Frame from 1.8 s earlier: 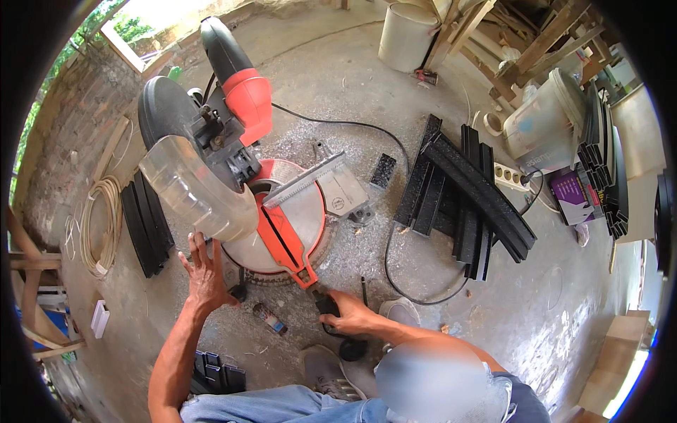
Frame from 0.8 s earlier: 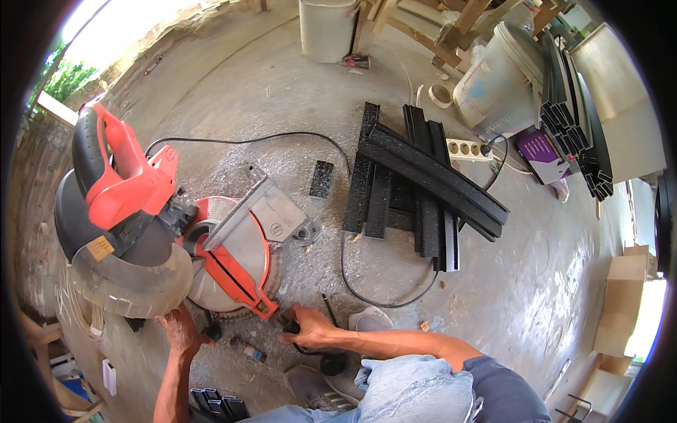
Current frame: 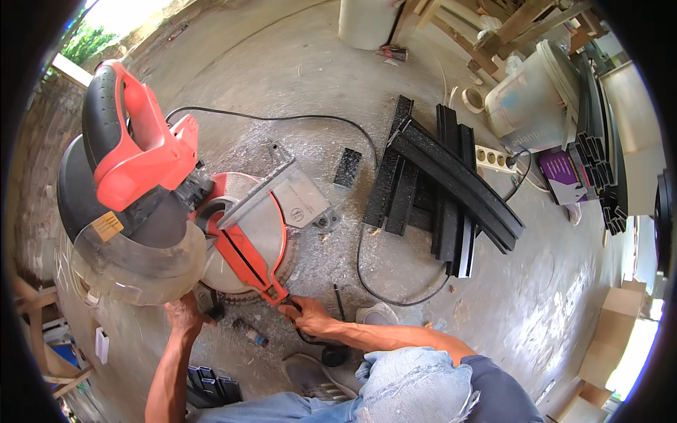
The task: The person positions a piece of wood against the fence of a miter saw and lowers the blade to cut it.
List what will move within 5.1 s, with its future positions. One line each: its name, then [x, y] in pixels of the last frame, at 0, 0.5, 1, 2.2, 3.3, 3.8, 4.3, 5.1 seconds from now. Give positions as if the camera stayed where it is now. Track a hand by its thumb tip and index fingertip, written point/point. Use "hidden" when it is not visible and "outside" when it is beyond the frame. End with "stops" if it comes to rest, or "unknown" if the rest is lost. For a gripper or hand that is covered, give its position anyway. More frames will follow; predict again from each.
red and grey miter saw: [206, 211] [202, 221] [196, 227] [191, 227] [200, 249] [203, 254] stops
left hand: [219, 329]/[179, 272] [219, 333]/[190, 282] [223, 333]/[190, 289] [221, 320]/[189, 292] [217, 298]/[183, 294] [213, 297]/[180, 294] unknown
right hand: [279, 308]/[286, 310] [303, 288]/[314, 297] [314, 273]/[326, 279] [320, 252]/[320, 253] [319, 291]/[327, 296] [317, 284]/[322, 288] [320, 284]/[324, 286] [321, 283]/[329, 287]

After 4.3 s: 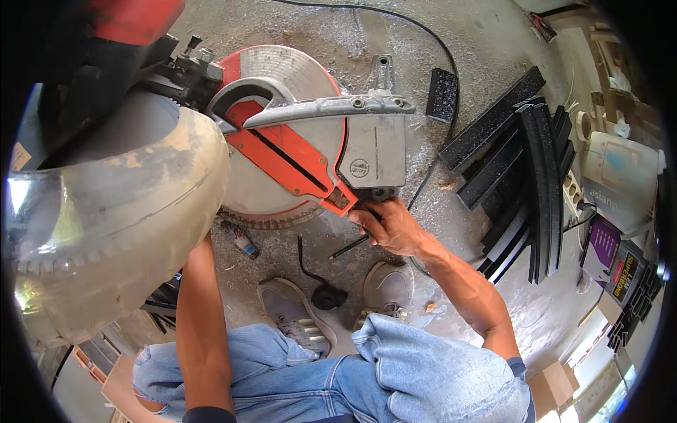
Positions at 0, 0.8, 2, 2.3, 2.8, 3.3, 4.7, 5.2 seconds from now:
red and grey miter saw: [217, 123] [218, 123] [219, 123] [221, 123] [222, 122] [217, 121] [213, 106] [214, 104]
right hand: [352, 215]/[353, 217] [353, 214]/[357, 220] [353, 215]/[356, 221] [355, 214]/[357, 221] [352, 213]/[362, 225] [379, 240]/[399, 219] [380, 235]/[388, 223] [349, 229]/[372, 210]

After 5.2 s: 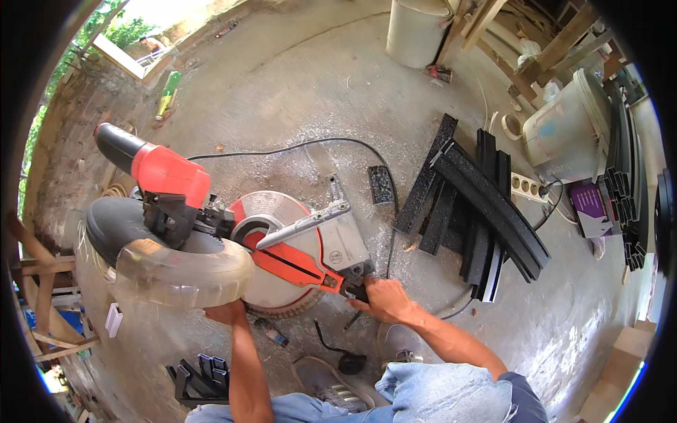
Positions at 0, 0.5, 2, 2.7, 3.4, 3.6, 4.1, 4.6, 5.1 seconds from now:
left hand: [222, 278]/[206, 282] [215, 277]/[196, 280] [215, 271]/[193, 278] [219, 270]/[197, 277] [216, 275]/[195, 281] [217, 275]/[196, 282] [217, 273]/[196, 279] [180, 290]/[178, 294] [110, 323]/[110, 323]
right hand: [353, 306]/[368, 288] [345, 302]/[365, 293] [339, 296]/[358, 282] [355, 289]/[365, 283] [358, 292]/[364, 289] [355, 295]/[363, 295] [348, 291]/[367, 285] [441, 252]/[450, 251] [483, 224]/[496, 205]

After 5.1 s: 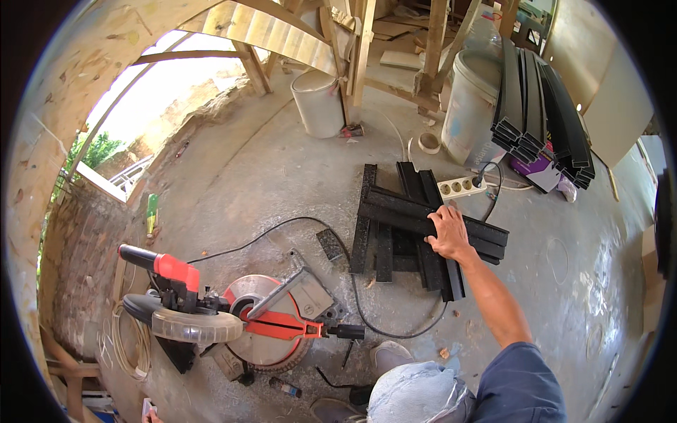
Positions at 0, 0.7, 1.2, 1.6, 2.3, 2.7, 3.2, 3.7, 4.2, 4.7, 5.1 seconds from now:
black aluminium profile: [436, 215] [416, 199] [361, 187] [350, 189] [352, 319] [262, 386] [206, 422] outside outside outside [214, 422]
left hand: [146, 408]/[146, 410] [214, 337]/[185, 291] [400, 172]/[354, 155] [368, 139]/[340, 143] [443, 281]/[428, 235] [315, 373]/[328, 349] outside/[229, 412] outside/[208, 413] outside/[210, 408] outside/[204, 409] outside/[211, 404]
right hand: [429, 238]/[432, 217] [395, 259]/[405, 217] [444, 215]/[444, 187] [420, 221]/[439, 185] [491, 235]/[456, 208] [353, 331]/[355, 335] [324, 342]/[325, 341] [297, 352]/[291, 336] [255, 380]/[237, 358] [290, 330]/[293, 325] [289, 343]/[300, 339]

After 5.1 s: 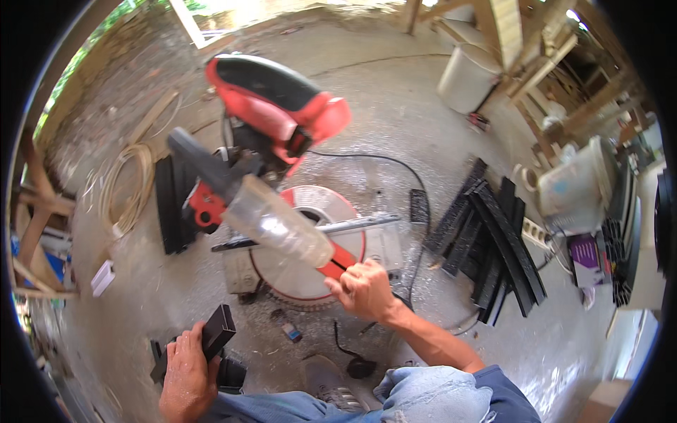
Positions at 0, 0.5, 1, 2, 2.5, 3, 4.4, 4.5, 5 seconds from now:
black aluminium profile: [203, 344] [247, 280] [334, 331] [517, 267] [521, 276] [521, 276] hidden hidden hidden
left hand: [219, 361]/[211, 319] [282, 293]/[291, 264] [352, 344]/[371, 300] [399, 338]/[428, 310] [339, 389]/[352, 351] [266, 420]/[273, 384] unknown
right hand: [337, 284]/[349, 285] [363, 297]/[369, 286] [397, 350]/[400, 342] [549, 301]/[542, 305] [530, 326]/[530, 337] outside unknown

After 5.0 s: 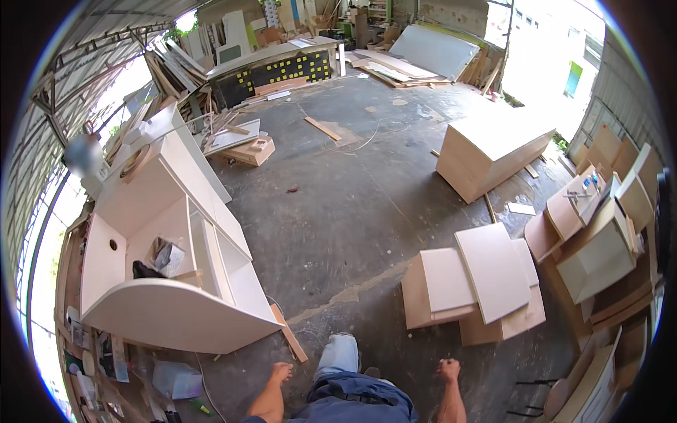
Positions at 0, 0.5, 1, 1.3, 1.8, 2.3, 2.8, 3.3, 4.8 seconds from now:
left hand: [294, 367]/[293, 369] [301, 252]/[297, 256] [322, 184]/[320, 190] [313, 175]/[311, 179] [313, 125]/[312, 129] [318, 103]/[317, 105] [295, 109]/[295, 112] [288, 84]/[288, 86] [299, 81]/[296, 84]
right hand: [444, 363]/[441, 367] [423, 287]/[423, 290] [416, 203]/[418, 206] [400, 123]/[400, 126] [392, 137]/[393, 139] [373, 105]/[375, 106] [343, 78]/[342, 79] [335, 89]/[335, 90] [302, 82]/[300, 83]

